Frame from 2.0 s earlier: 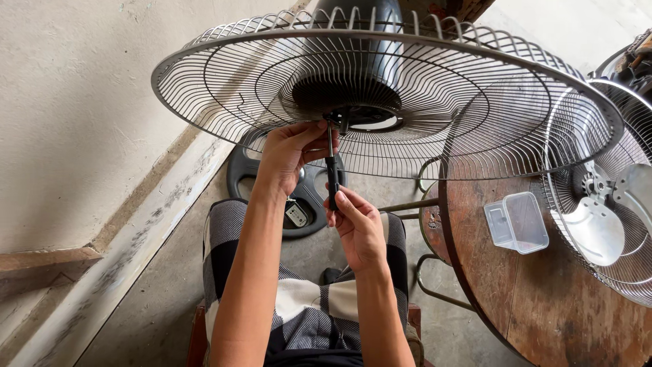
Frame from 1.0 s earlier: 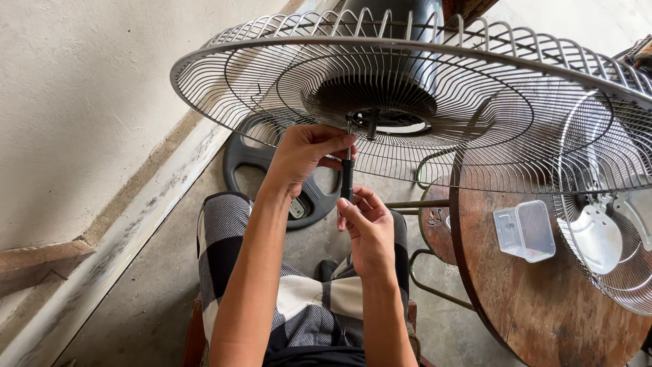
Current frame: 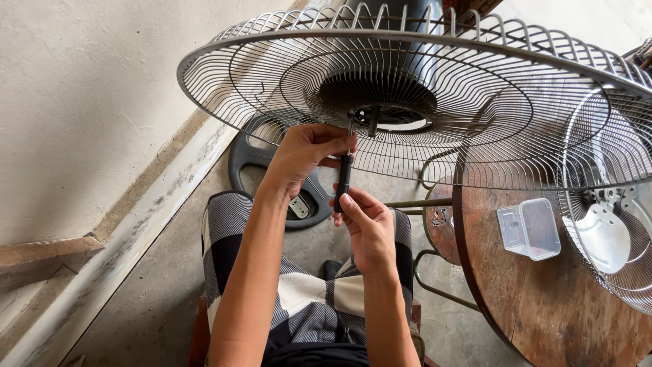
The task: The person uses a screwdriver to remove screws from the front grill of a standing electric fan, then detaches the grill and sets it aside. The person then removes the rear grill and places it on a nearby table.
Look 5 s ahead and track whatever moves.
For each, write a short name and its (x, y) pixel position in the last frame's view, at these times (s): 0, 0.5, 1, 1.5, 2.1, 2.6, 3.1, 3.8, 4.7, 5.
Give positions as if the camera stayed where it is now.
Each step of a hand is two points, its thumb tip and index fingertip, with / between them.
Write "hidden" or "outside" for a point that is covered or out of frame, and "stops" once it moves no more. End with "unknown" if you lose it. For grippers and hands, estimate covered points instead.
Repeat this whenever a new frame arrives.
left hand: (353, 139)/(354, 138) (351, 154)/(354, 146) (347, 145)/(353, 139) (351, 155)/(353, 146) (352, 164)/(355, 150) (350, 143)/(353, 143) (353, 166)/(350, 153) (345, 143)/(351, 139) (354, 164)/(350, 155) (351, 164)/(349, 154)

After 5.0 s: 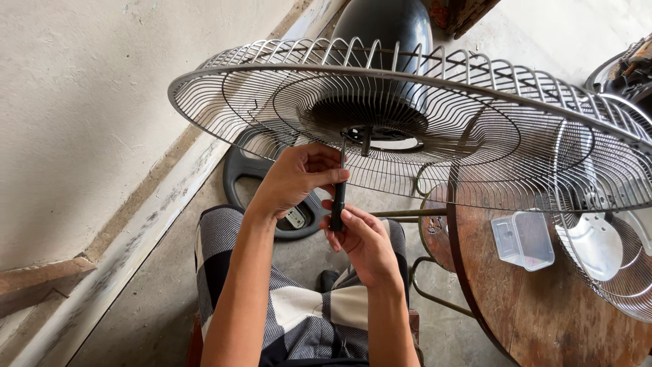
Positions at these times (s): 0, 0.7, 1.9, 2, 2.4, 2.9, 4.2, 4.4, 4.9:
right hand: (347, 212)/(327, 205) (340, 213)/(331, 205) (342, 212)/(327, 207) (348, 211)/(324, 204) (340, 214)/(325, 205) (337, 217)/(331, 210) (341, 214)/(326, 208) (338, 216)/(320, 210) (335, 219)/(326, 214)

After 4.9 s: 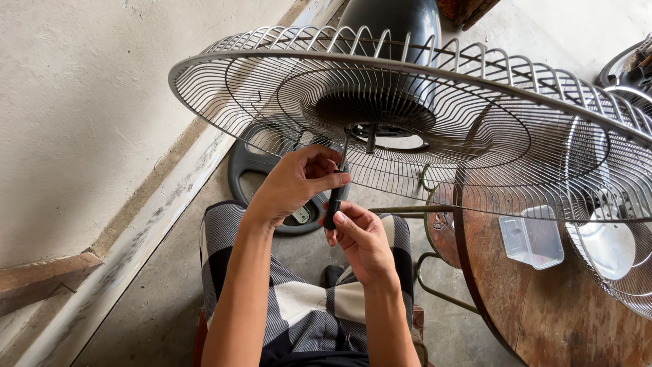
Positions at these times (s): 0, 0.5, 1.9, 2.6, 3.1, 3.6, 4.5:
black-handled screwdriver: (337, 187) (336, 185) (336, 185) (334, 180) (328, 180) (331, 180) (379, 168)
round wire rear fan grill: (389, 129) (389, 129) (389, 129) (389, 129) (389, 129) (389, 129) (374, 136)
left hand: (348, 181)/(343, 164) (340, 175)/(345, 162) (337, 171)/(345, 162) (345, 168)/(341, 156) (319, 124)/(330, 134) (325, 129)/(330, 133) (323, 131)/(328, 132)
right hand: (338, 214)/(329, 209) (342, 209)/(325, 206) (339, 210)/(319, 204) (342, 207)/(331, 201) (338, 205)/(323, 201) (338, 207)/(326, 201) (383, 190)/(386, 176)

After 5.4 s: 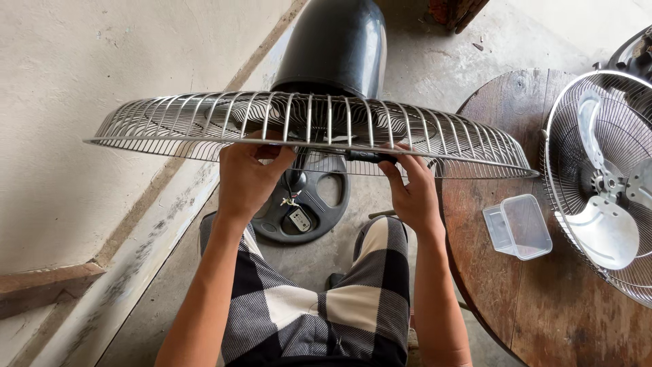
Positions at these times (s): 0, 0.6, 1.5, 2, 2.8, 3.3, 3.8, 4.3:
black-handled screwdriver: (357, 155) (361, 150) (368, 181) (392, 236) (397, 273) (412, 285) (436, 300) (485, 309)
round wire rear fan grill: (314, 135) (321, 117) (310, 114) stops
small metal screw: hidden hidden (311, 177) (346, 227) (369, 252) (388, 265) (410, 278) (464, 291)
left hand: (289, 150)/(288, 144) (294, 137)/(297, 135) (306, 178)/(313, 177) (336, 226)/(345, 228) (365, 259)/(370, 259) (379, 266)/(384, 266) (407, 285)/(402, 271) (455, 297)/(463, 285)
right hand: (382, 162)/(381, 148) (385, 157)/(383, 145) (396, 183)/(397, 171) (393, 230)/(383, 204) (370, 261)/(372, 246) (383, 266)/(388, 254) (410, 279)/(417, 272) (463, 291)/(468, 288)

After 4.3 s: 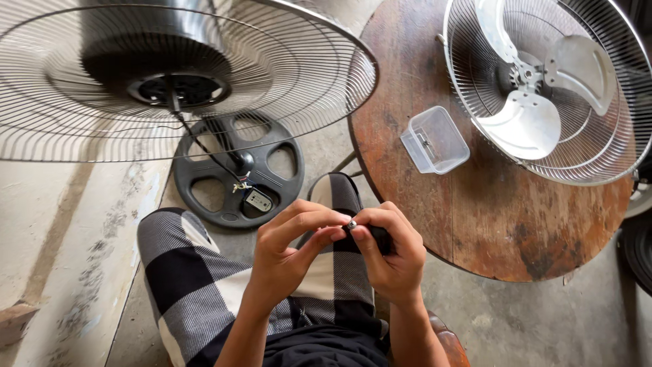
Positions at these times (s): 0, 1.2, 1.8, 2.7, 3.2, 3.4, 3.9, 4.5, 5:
black-handled screwdriver: (378, 238) (476, 208) (471, 195) (469, 200) (374, 190) (332, 192) (340, 151) (390, 142) (373, 142)
round wire rear fan grill: (173, 80) (173, 80) (173, 80) (173, 80) (173, 80) (173, 80) (173, 80) (188, 113) (209, 120)
small metal screw: (351, 224) (449, 188) (450, 176) hidden hidden hidden hidden hidden hidden
left hand: (341, 232)/(342, 218) (433, 192)/(440, 179) (430, 190)/(435, 178) (401, 192)/(406, 180) (267, 175)/(263, 159) (177, 184)/(164, 164) outside (10, 153)/outside (20, 152)/(25, 146)
right hand: (355, 225)/(358, 220) (454, 195)/(461, 186) (452, 186)/(459, 173) (449, 186)/(453, 174) (345, 178)/(347, 162) (295, 174)/(300, 158) (291, 111)/(316, 87) (365, 124)/(391, 106) (358, 125)/(357, 131)

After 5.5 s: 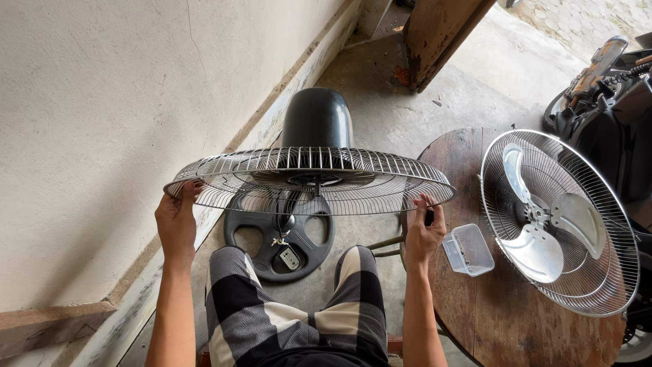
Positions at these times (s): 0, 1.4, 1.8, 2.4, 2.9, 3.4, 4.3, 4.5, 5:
black-handled screwdriver: (429, 217) (496, 260) (547, 297) outside outside outside (574, 343) (572, 342) (584, 342)
round wire rear fan grill: (312, 180) (351, 208) (399, 218) (519, 209) (566, 244) (600, 245) (555, 224) (553, 222) (565, 223)
left hand: (190, 185)/(198, 184) (200, 221)/(213, 214) (241, 212)/(255, 209) (353, 195)/(362, 194) (427, 194)/(427, 201) (500, 198)/(494, 195) (484, 189)/(471, 199) (481, 189)/(465, 201) (494, 195)/(481, 178)
right hand: (423, 202)/(420, 197) (487, 244)/(486, 235) (535, 275)/(546, 265) (556, 345)/(590, 332) outside outside/(603, 364) (566, 321)/(575, 317) (563, 322)/(574, 319) (578, 321)/(595, 321)

